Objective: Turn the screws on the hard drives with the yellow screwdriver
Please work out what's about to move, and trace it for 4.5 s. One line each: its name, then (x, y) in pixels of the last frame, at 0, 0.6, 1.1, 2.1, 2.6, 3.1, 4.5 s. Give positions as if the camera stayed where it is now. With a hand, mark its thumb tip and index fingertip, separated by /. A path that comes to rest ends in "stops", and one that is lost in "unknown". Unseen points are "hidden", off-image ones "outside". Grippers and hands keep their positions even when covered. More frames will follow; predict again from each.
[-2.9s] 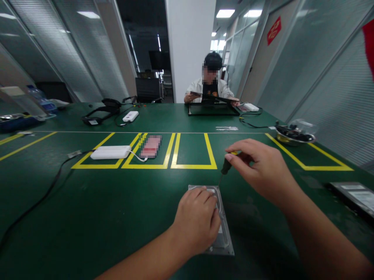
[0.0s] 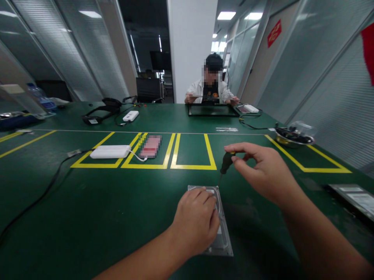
yellow and black screwdriver: (225, 166) (225, 167) (225, 168) (225, 167) (228, 161) (246, 158) (254, 190)
right hand: (234, 157)/(225, 150) (229, 158)/(226, 153) (230, 158)/(225, 154) (230, 158)/(224, 149) (234, 154)/(232, 143) (253, 150)/(256, 141) (254, 198)/(255, 192)

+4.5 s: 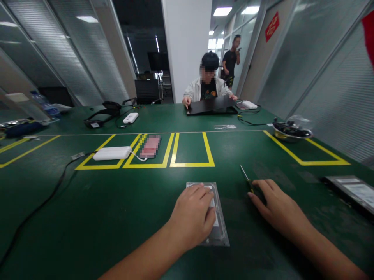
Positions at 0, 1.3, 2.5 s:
left hand: (216, 209)/(218, 195) (193, 194)/(186, 174) (193, 193)/(188, 176)

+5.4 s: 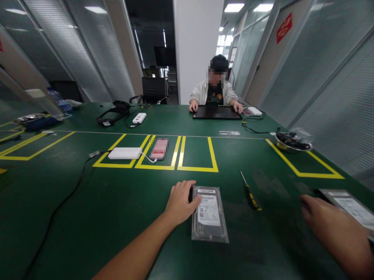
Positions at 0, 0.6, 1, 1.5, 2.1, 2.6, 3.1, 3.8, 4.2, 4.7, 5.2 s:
silver hard drive with white label: (209, 213) (209, 213) (209, 213) (209, 213) (209, 213) (209, 213) (209, 213) (208, 212) (207, 211) (207, 198) (207, 197)
tiny metal screw: hidden (212, 200) (218, 199) (212, 204) (212, 208) (210, 209) (210, 210) (199, 197) (193, 192) (193, 189) (194, 194)
left hand: (199, 196)/(196, 184) (200, 197)/(197, 184) (200, 197)/(199, 188) (209, 208)/(212, 207) (208, 211)/(212, 210) (207, 212)/(211, 211) (209, 210)/(211, 210) (198, 197)/(200, 200) (191, 193)/(192, 196) (191, 188)/(192, 193) (193, 194)/(194, 196)

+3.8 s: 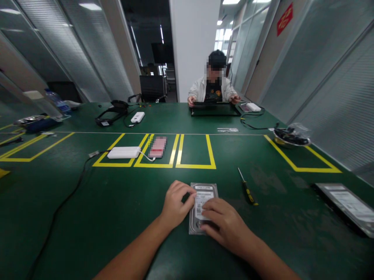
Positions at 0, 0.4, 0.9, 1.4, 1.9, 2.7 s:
silver hard drive with white label: (205, 208) (204, 206) (204, 194) stops
tiny metal screw: (196, 193) (190, 188) (190, 186) (192, 190) stops
left hand: (195, 193)/(196, 196) (188, 189)/(189, 192) (188, 185)/(189, 189) (190, 190)/(191, 193) (190, 191)/(193, 193) (191, 191)/(194, 194)
right hand: (203, 227)/(201, 218) (200, 238)/(196, 221) (202, 218)/(196, 205) (206, 215)/(199, 204) stops

